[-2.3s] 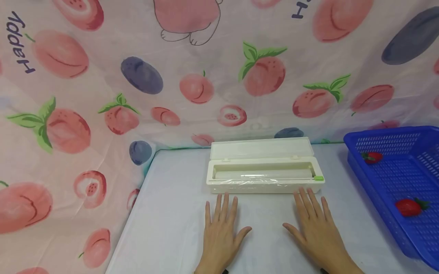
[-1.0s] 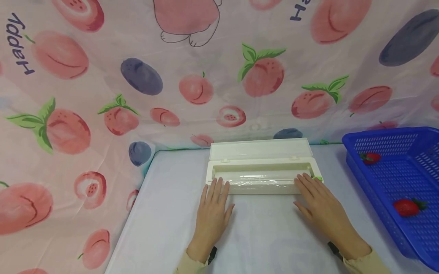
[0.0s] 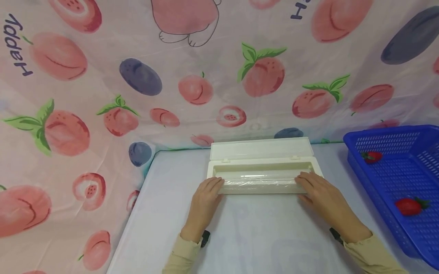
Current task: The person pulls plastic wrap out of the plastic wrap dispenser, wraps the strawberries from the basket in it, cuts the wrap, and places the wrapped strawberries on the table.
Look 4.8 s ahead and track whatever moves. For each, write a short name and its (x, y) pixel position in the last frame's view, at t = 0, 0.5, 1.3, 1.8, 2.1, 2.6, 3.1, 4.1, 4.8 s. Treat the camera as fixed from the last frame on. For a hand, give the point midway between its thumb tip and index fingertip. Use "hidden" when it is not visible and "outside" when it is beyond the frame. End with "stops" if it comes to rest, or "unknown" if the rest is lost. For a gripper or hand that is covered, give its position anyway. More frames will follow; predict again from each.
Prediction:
clear plastic wrap: (261, 182) (261, 183) (260, 182) (260, 179) (261, 177) (261, 172) (261, 168) (262, 163) (263, 162)
left hand: (223, 188) (223, 186) (223, 183) (220, 181) (218, 179) (218, 172) (217, 166) (213, 158) (210, 154)
right hand: (300, 188) (300, 187) (300, 184) (301, 183) (304, 177) (307, 168) (308, 162) (316, 156) (322, 151)

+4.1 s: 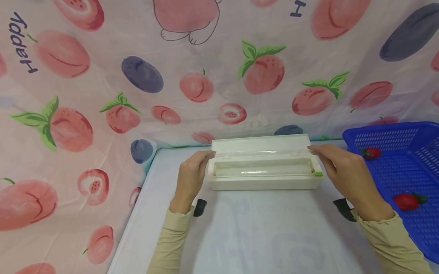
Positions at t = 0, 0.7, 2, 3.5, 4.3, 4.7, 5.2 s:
clear plastic wrap: (262, 159) (263, 158) (265, 166) (268, 202) (267, 210) (267, 212) (266, 214)
left hand: (214, 155) (211, 151) (208, 167) (216, 216) (223, 231) (226, 232) (227, 237)
right hand: (315, 152) (321, 147) (325, 162) (325, 218) (316, 237) (314, 241) (313, 246)

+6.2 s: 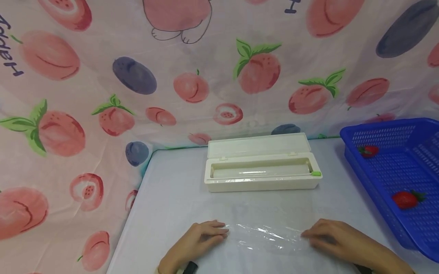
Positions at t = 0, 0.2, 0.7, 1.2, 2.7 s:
right hand: (306, 240) (306, 240) (307, 245) (308, 243) (363, 197)

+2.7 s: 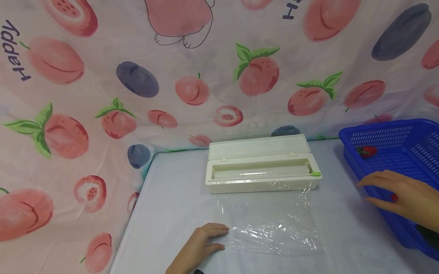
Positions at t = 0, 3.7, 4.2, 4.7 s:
red strawberry: (396, 198) hidden (404, 179) (389, 170)

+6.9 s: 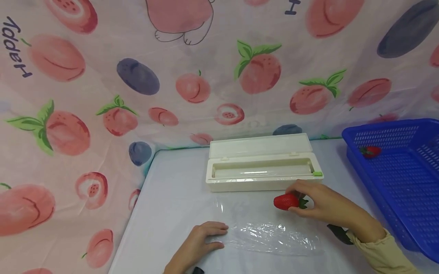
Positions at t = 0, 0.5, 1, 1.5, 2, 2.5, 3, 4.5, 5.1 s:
red strawberry: (287, 202) (274, 215) (268, 226) (266, 230) stops
right hand: (288, 204) (275, 217) (269, 228) (266, 233) (267, 229) (282, 227) (299, 234) (316, 250) (312, 241)

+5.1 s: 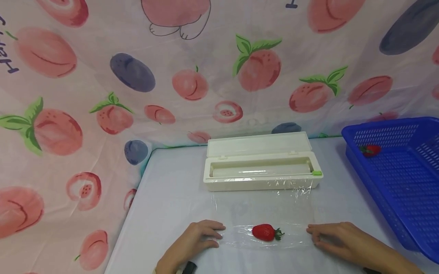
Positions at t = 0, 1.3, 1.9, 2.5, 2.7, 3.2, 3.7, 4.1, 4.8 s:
clear plastic wrap: (265, 215) (265, 209) (264, 206) stops
red strawberry: (264, 232) (264, 224) (263, 219) (263, 214) stops
left hand: (222, 242) (221, 224) (221, 213) (220, 211) (220, 211) (216, 209) (216, 209) (216, 208) (220, 210)
right hand: (312, 242) (312, 222) (311, 211) (307, 206) stops

